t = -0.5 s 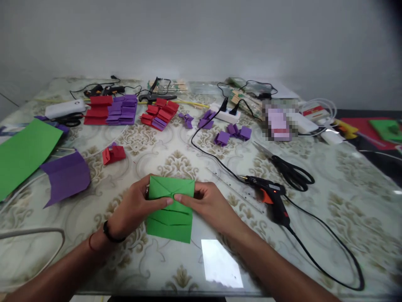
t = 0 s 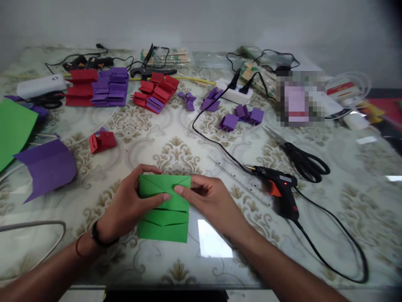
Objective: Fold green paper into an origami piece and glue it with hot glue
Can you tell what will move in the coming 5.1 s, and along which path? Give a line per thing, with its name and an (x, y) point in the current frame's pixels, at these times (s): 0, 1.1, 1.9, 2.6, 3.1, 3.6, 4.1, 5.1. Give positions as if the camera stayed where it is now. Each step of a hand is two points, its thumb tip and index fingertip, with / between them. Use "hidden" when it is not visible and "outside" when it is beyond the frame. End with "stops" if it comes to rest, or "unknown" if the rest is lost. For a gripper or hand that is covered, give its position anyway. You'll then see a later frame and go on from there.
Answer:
folded green origami piece: (165, 207) (164, 202) (167, 199) (162, 188) (158, 187) (160, 190) (161, 199) (167, 190)
left hand: (169, 194)/(159, 176) (172, 196)/(159, 176) (171, 197)/(164, 176) (166, 191)/(158, 169) (163, 187)/(153, 169) (163, 189)/(157, 173) (165, 191)/(153, 176) (162, 190)/(160, 166)

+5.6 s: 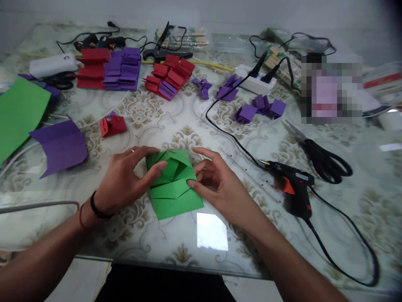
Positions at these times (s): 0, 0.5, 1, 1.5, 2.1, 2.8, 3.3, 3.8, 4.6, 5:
folded green origami piece: (173, 183) (173, 184) (174, 190) (173, 193) (174, 201) (175, 196) (175, 198) (176, 188) (180, 162) (184, 161)
left hand: (165, 162)/(161, 154) (164, 166)/(169, 159) (164, 172)/(177, 163) (151, 164)/(170, 164) (166, 185)/(170, 193) (162, 193)/(168, 197) (153, 190)/(174, 181) (159, 187)/(169, 165) (153, 168)/(161, 144) (154, 172)/(170, 141)
right hand: (189, 181)/(191, 152) (175, 197)/(172, 181) (175, 224)/(177, 222) (181, 232)/(183, 236) (180, 233)/(184, 243) (186, 227)/(187, 236) (192, 220)/(191, 229) (211, 201)/(205, 208) (208, 174)/(205, 173) (217, 167)/(205, 161)

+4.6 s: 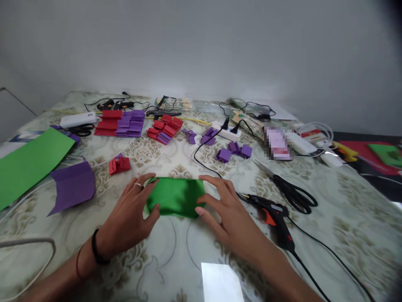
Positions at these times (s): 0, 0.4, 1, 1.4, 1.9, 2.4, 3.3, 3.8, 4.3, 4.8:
folded green origami piece: (177, 197) (180, 196) (174, 205) (173, 206) (174, 209) (174, 209) (171, 231) (178, 233) (184, 218) (185, 217)
left hand: (155, 203)/(161, 182) (155, 206)/(169, 180) (160, 204)/(168, 175) (166, 209)/(173, 181) (173, 217)/(175, 191) (176, 224)/(180, 197) (167, 209)/(173, 191) (175, 233)/(163, 233) (171, 211)/(158, 226) (167, 207)/(151, 223)
right hand: (199, 207)/(198, 207) (206, 201)/(197, 196) (198, 208)/(190, 187) (186, 216)/(180, 189) (178, 220)/(175, 195) (177, 225)/(176, 197) (186, 222)/(184, 195) (185, 228)/(195, 233) (192, 216)/(195, 221) (195, 213)/(194, 215)

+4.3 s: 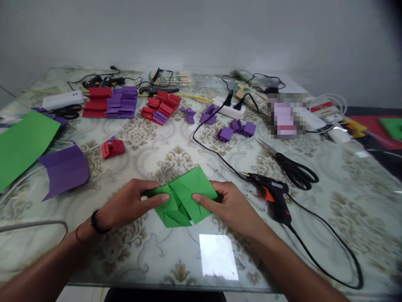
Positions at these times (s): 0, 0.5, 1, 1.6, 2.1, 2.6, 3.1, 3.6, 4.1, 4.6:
folded green origami piece: (182, 198) (183, 197) (192, 187) (193, 185) (217, 168) (188, 198) (177, 197) (174, 205) (171, 202) (169, 198)
left hand: (168, 192)/(156, 206) (163, 188)/(148, 204) (155, 177)/(154, 194) (148, 165)/(149, 169) (147, 168)/(145, 171) (165, 201)/(172, 186) (172, 207)/(174, 198) (175, 206)/(176, 201) (172, 200)/(171, 198) (175, 199)/(173, 187)
right hand: (190, 196)/(193, 201) (193, 192)/(192, 195) (202, 180)/(201, 185) (201, 182)/(204, 186) (223, 168)/(220, 161) (196, 190)/(194, 186) (188, 192)/(185, 191) (175, 207)/(172, 203) (175, 207)/(178, 210) (178, 201)/(179, 205)

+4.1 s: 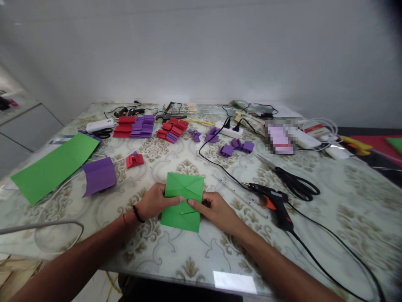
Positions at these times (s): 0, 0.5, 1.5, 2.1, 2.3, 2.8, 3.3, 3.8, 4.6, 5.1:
folded green origami piece: (183, 201) (181, 198) (176, 203) (178, 202) (178, 193) (189, 175) (190, 177) (192, 186) stops
curled purple paper sheet: (99, 175) (99, 175) (99, 175) (99, 175) (99, 175) (99, 175) (101, 175) (105, 166) (111, 153) (111, 153)
left hand: (184, 200)/(182, 200) (186, 197)/(184, 192) (179, 199)/(178, 199) (174, 198)/(162, 207) (165, 189)/(159, 197) (94, 158)/(92, 159) (91, 166)/(93, 165) unknown
right hand: (186, 202)/(189, 209) (189, 198)/(190, 205) (186, 200)/(197, 208) (188, 196)/(207, 205) (187, 188)/(205, 197) (197, 167)/(213, 179) (199, 169)/(212, 180) (199, 179)/(210, 189) (211, 188)/(205, 188) (238, 178)/(224, 182)

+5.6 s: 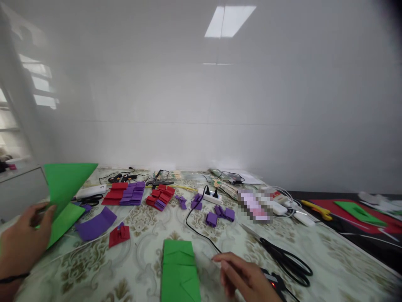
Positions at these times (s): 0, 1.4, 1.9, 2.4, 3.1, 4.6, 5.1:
folded green origami piece: (180, 271) hidden (158, 242) (159, 238) stops
large green paper sheet: hidden hidden hidden (181, 289) (177, 278) (185, 289) outside

